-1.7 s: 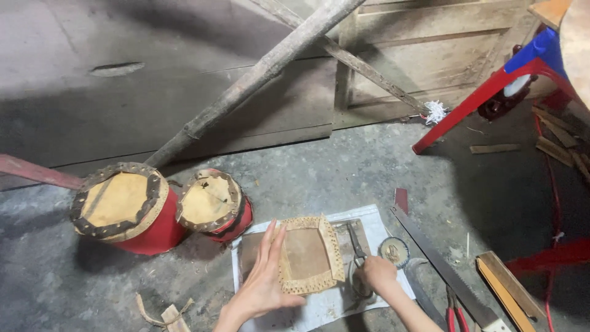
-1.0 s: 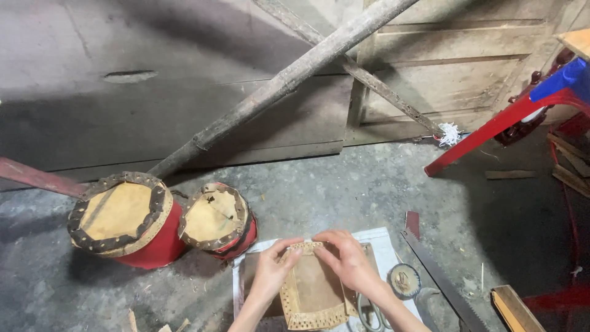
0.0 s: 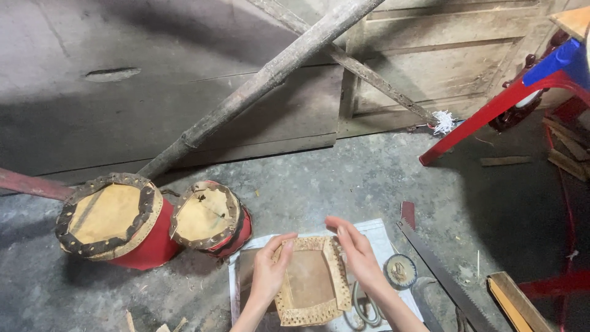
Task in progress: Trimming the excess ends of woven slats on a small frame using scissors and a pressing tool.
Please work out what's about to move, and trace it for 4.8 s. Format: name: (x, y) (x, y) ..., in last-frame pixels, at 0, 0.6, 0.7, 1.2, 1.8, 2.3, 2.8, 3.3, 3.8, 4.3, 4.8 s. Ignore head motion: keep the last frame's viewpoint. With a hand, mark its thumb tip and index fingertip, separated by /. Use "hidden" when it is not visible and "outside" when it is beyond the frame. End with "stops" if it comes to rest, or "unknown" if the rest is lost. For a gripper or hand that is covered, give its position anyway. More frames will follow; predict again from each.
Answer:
left hand: (291, 247)/(296, 238) (290, 244)/(295, 236) (291, 245)/(295, 235) (297, 252)/(298, 241) (302, 250)/(305, 242) (305, 251)/(306, 242) (304, 252)/(306, 241) (304, 252)/(305, 244) (301, 251)/(306, 241) stops
right hand: (336, 234)/(325, 224) (325, 252)/(319, 232) (325, 252)/(319, 232) (326, 256)/(319, 236) stops

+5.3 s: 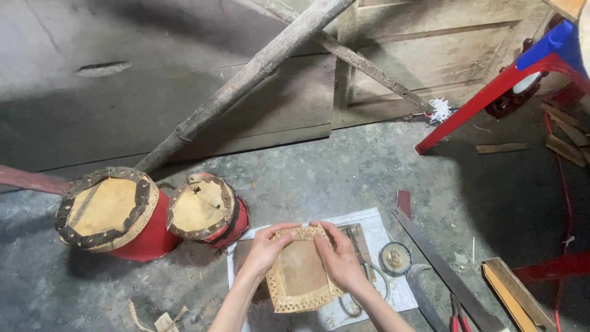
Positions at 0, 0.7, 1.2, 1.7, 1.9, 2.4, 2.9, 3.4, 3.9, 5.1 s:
small tan frame with perforated woven rim: (302, 268) (305, 266) (301, 272) (297, 271) (296, 271) (297, 269) (300, 269) (305, 268) (302, 253) (307, 258)
left hand: (291, 238)/(299, 229) (294, 237)/(301, 228) (293, 236)/(296, 226) (291, 236)/(297, 226) (291, 235)/(296, 225) (292, 234)/(297, 224) (291, 235)/(298, 227) (293, 237)/(301, 229) (289, 224)/(294, 216) (296, 228)/(303, 221)
right hand: (318, 239)/(311, 225) (356, 276)/(352, 259) (296, 234)/(297, 235) (291, 234)/(299, 235) (294, 233)/(299, 233) (293, 232)/(294, 233) (297, 234)/(296, 235) (350, 254)/(342, 249) outside outside/(410, 323)

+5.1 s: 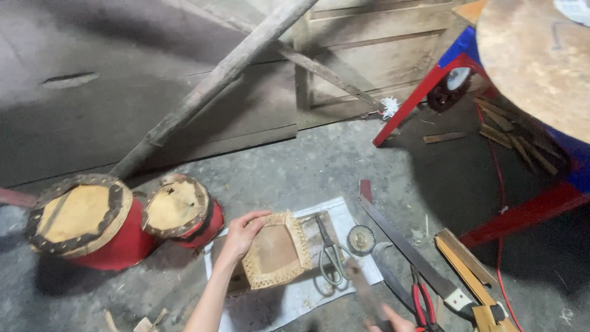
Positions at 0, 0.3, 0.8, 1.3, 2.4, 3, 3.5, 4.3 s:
flat metal pressing bar: (365, 293) (308, 271) (306, 249) (297, 251) (293, 247) stops
right hand: (363, 327)/(375, 302) (316, 302)/(319, 270) (312, 273)/(311, 240) (300, 274)/(299, 244) (296, 273)/(295, 241) stops

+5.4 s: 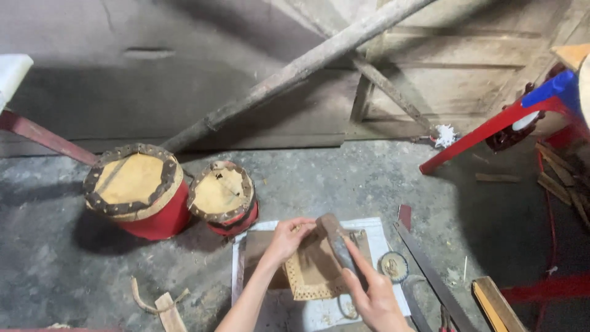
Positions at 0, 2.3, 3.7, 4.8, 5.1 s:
small tan frame with perforated woven rim: (315, 262) (335, 263) (333, 258) stops
left hand: (307, 229)/(316, 222) (329, 300)/(331, 283) (324, 294)/(329, 281) stops
right hand: (346, 277)/(347, 243) outside (338, 295)/(333, 286) stops

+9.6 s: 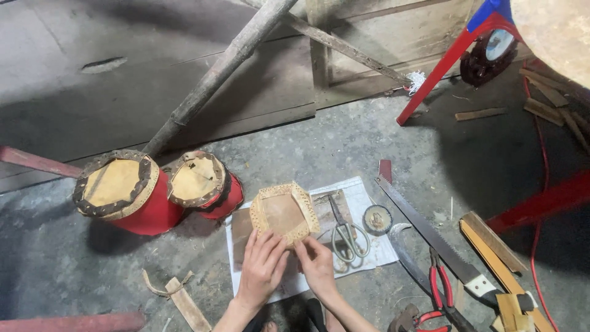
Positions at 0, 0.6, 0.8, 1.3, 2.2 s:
left hand: (287, 256)/(286, 239) (273, 251)/(260, 242) (279, 250)/(276, 243) (279, 248)/(280, 242) (276, 247)/(281, 240)
right hand: (296, 245)/(294, 251) (299, 246)/(296, 251) (299, 247)/(296, 250) (299, 250)/(296, 251) (295, 236)/(297, 213)

